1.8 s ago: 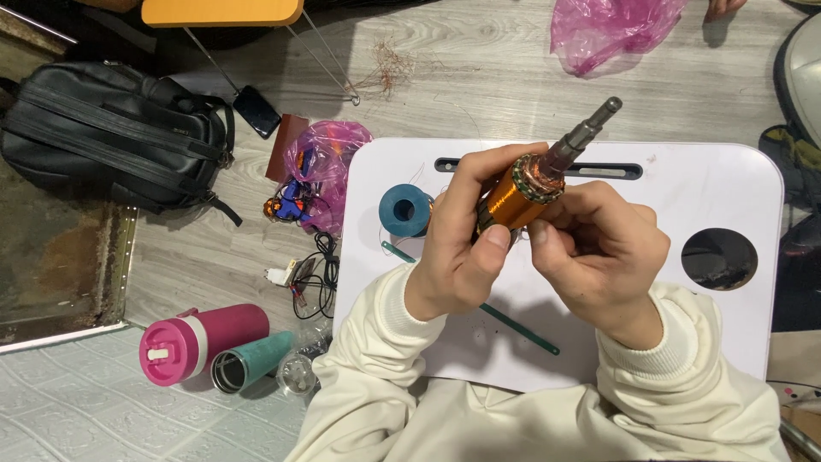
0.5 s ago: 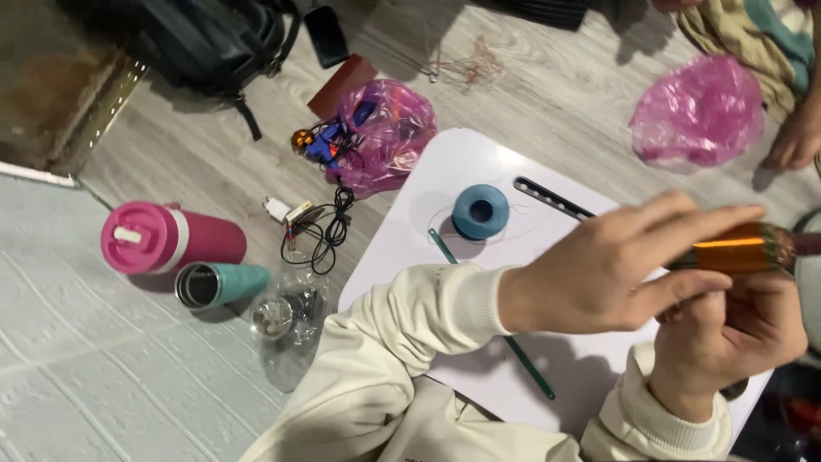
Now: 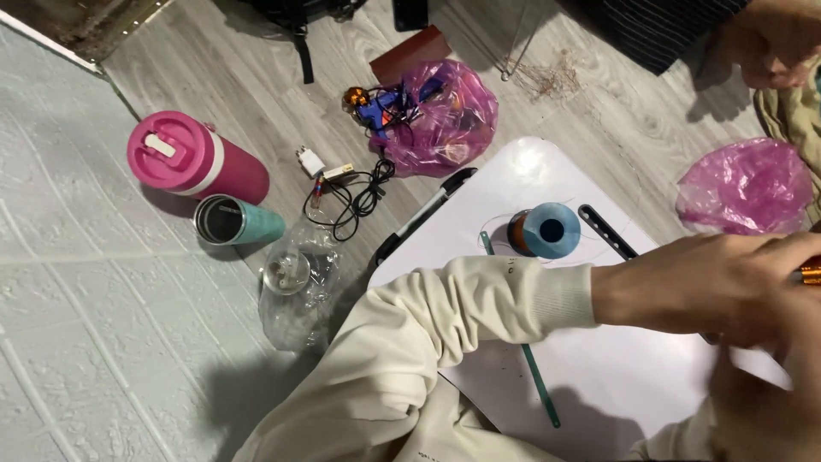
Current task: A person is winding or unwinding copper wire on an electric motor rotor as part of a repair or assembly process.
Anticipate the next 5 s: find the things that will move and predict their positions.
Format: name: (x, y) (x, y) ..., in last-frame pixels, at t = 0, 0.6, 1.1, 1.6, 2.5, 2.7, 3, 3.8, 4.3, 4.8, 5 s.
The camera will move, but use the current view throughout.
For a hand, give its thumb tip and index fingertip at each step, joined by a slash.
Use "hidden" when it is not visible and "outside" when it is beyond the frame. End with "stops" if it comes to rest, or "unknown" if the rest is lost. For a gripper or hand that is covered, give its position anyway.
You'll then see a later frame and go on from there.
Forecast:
copper-wound motor rotor: (808, 272) (818, 248) outside outside outside outside outside outside outside stops
left hand: (741, 300)/(775, 259) outside outside outside outside outside outside outside outside outside outside

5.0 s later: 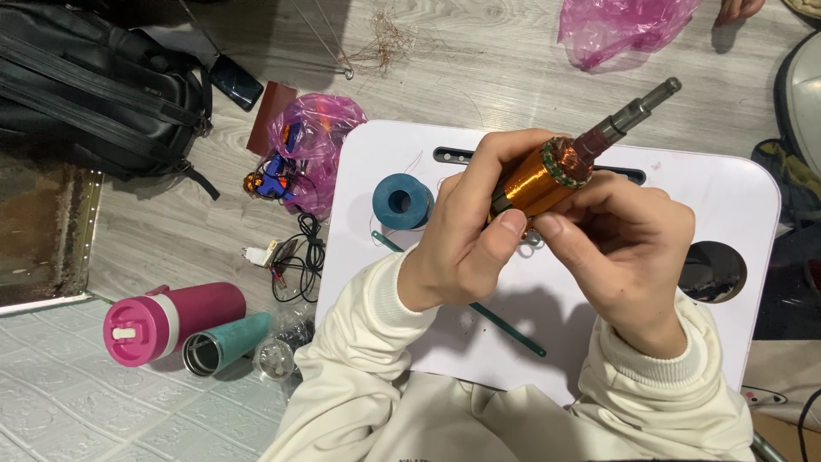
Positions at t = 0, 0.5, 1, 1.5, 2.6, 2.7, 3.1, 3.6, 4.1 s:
copper-wound motor rotor: (555, 168) (557, 168) (559, 162) (554, 161) (578, 176) (576, 176) (568, 165) (575, 170) (578, 172)
left hand: (520, 211)/(550, 141) (526, 219)/(551, 141) (545, 214)/(551, 137) (553, 209)/(548, 133) (559, 207)/(555, 147) (560, 209)/(556, 146) (547, 196)/(548, 133) stops
right hand: (541, 216)/(562, 221) (543, 214)/(562, 224) (545, 211)/(560, 221) (582, 196)/(618, 116) (561, 212)/(569, 128) (556, 220)/(575, 122) (556, 213)/(692, 92) (558, 199)/(623, 115) (558, 221)/(611, 123)

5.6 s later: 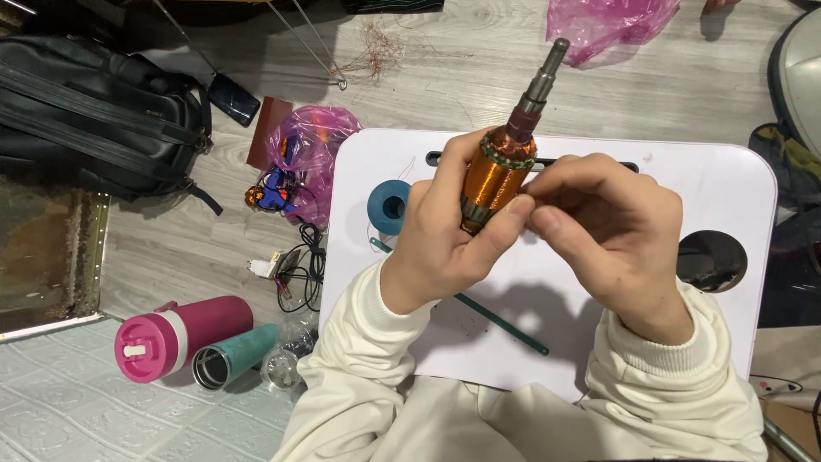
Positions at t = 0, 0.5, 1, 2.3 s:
copper-wound motor rotor: (504, 160) (526, 178) (534, 151) (527, 159)
left hand: (526, 203)/(505, 145) (515, 207)/(528, 185) (499, 172)/(527, 117) (488, 208)/(522, 130)
right hand: (539, 210)/(537, 192) (528, 218)/(547, 219) (532, 194)/(550, 195) (527, 199)/(543, 198)

